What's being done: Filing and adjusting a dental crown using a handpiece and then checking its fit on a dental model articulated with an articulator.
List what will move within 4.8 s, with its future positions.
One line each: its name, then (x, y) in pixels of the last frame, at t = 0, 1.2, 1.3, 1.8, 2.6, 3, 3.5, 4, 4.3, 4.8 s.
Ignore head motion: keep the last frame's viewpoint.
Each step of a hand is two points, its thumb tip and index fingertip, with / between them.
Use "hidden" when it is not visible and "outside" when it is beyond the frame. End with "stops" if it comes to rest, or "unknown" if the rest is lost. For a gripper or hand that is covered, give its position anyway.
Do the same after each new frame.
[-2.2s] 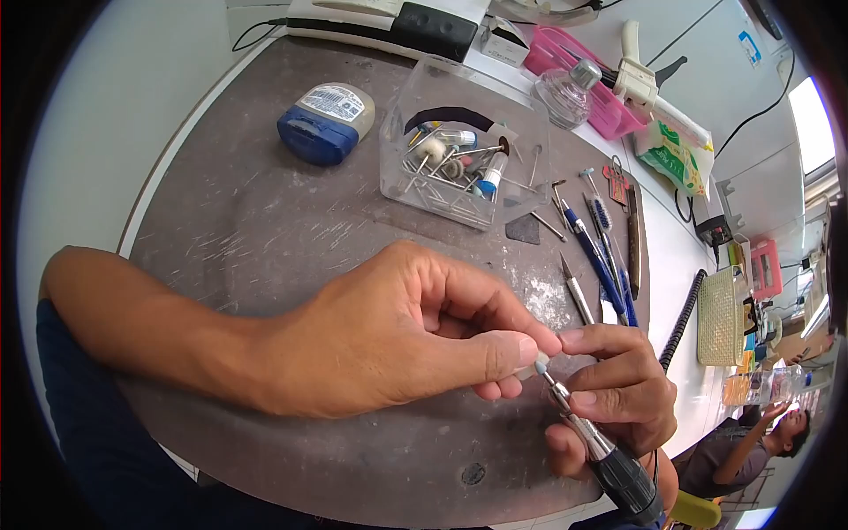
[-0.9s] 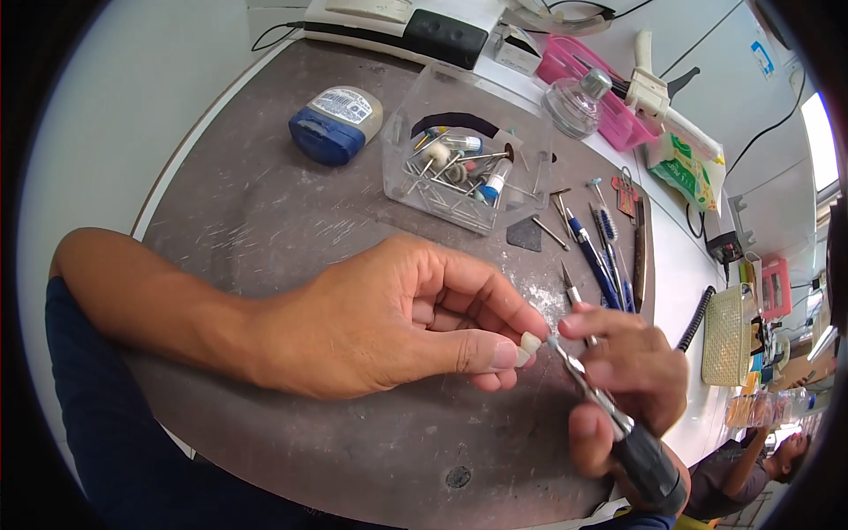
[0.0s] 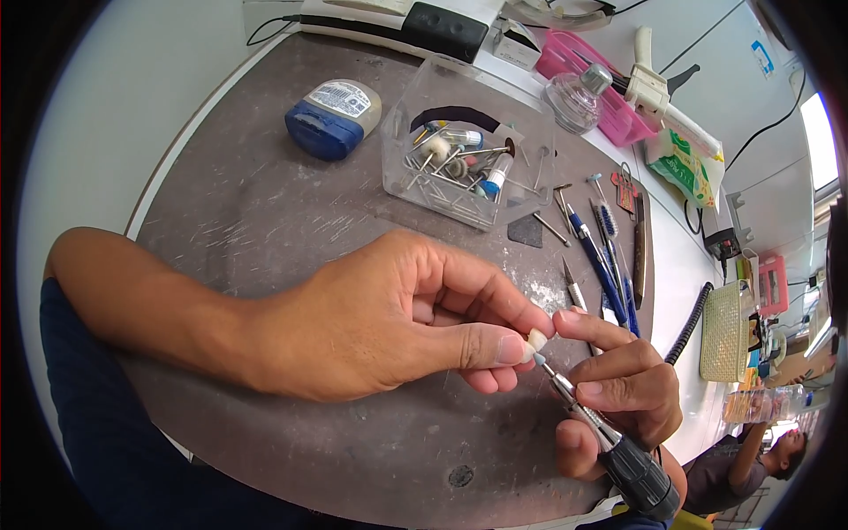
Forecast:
black and silver rotary handpiece: (620, 453) (618, 456) (618, 457) (612, 453) (625, 384) (627, 384) (636, 370) (649, 433) (618, 440) (605, 452)
small ivory dental crown: (533, 344) (534, 349) (535, 350) (533, 350) (531, 362) (527, 362) (527, 358) (529, 351) stops
left hand: (518, 354)/(536, 331) (521, 360)/(536, 336) (522, 360)/(536, 336) (518, 362)/(533, 334) (519, 389)/(526, 347) (517, 388)/(524, 342) (518, 374)/(524, 339) (516, 366)/(541, 330) (516, 354)/(539, 332) (519, 359)/(543, 337)
right hand: (542, 418)/(589, 388) (553, 449)/(592, 401) (553, 449)/(591, 402) (544, 446)/(585, 398) (526, 383)/(569, 294) (537, 342)/(547, 298) (573, 322)/(560, 289) (575, 405)/(631, 354) (550, 411)/(612, 380) (533, 425)/(597, 398)

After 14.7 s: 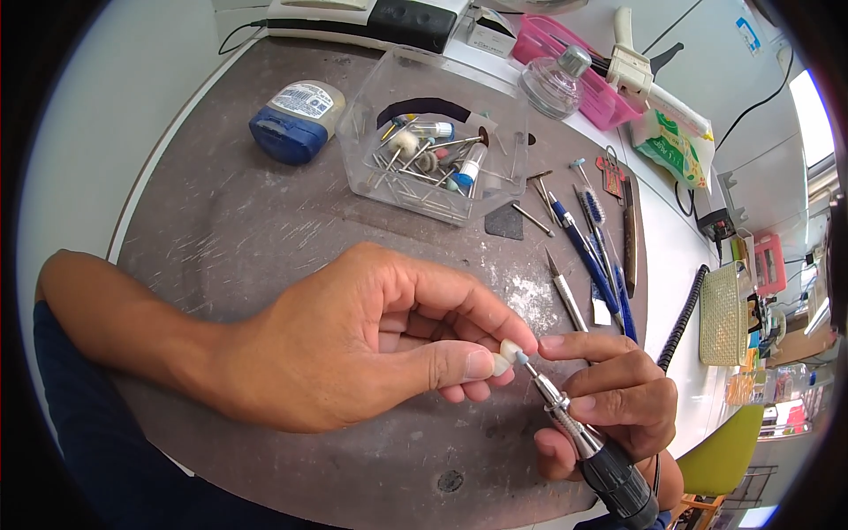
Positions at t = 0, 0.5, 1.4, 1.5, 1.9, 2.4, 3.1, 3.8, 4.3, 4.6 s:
black and silver rotary handpiece: (597, 452) (602, 450) (594, 460) (593, 460) (589, 462) (589, 463) (595, 456) (632, 439) (625, 437) (626, 437)

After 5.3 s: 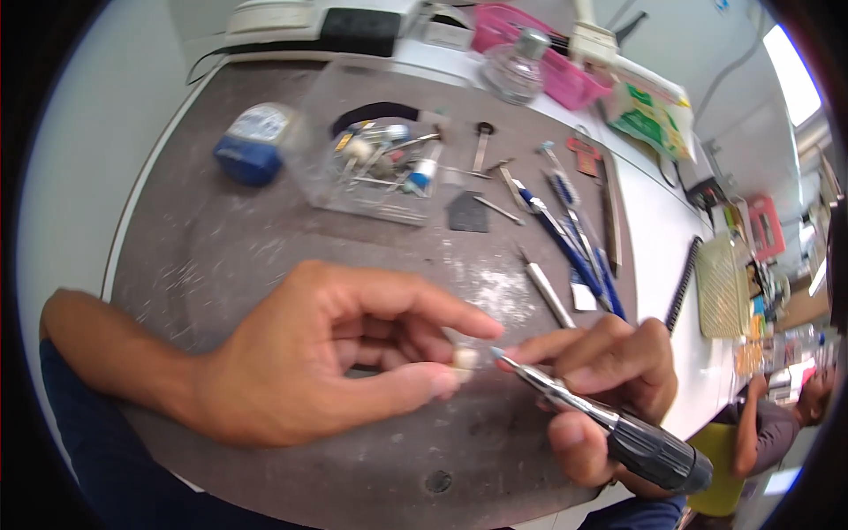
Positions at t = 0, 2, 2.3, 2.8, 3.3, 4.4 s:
black and silver rotary handpiece: (616, 427) (590, 457) (585, 463) (579, 464) (582, 466) (588, 451)
small ivory dental crown: (464, 363) (483, 351) (484, 356) stops
left hand: (452, 393)/(478, 351) (464, 364)/(496, 333) (464, 367)/(497, 336) (465, 370)/(496, 338) (462, 376)/(497, 339) (464, 385)/(494, 344)
right hand: (547, 430)/(585, 376) (509, 448)/(567, 400) (505, 453)/(557, 409) (500, 451)/(554, 409) (505, 454)/(559, 407) (501, 430)/(562, 396)

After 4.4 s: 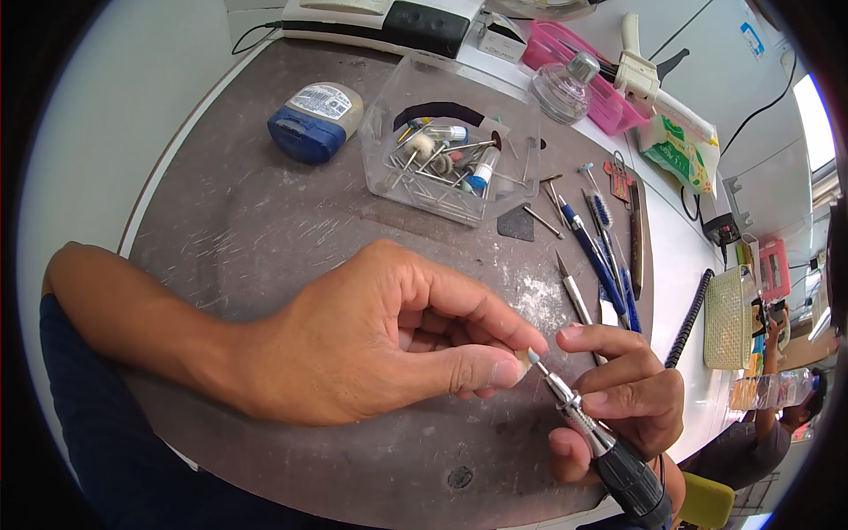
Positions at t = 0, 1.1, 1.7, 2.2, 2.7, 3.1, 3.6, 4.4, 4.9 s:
right hand: (528, 429)/(594, 398) (532, 428)/(593, 396) (536, 447)/(595, 401) (537, 447)/(596, 399) (532, 430)/(593, 398) (544, 438)/(600, 391) (532, 429)/(591, 400) (542, 442)/(603, 397) (525, 450)/(585, 413)

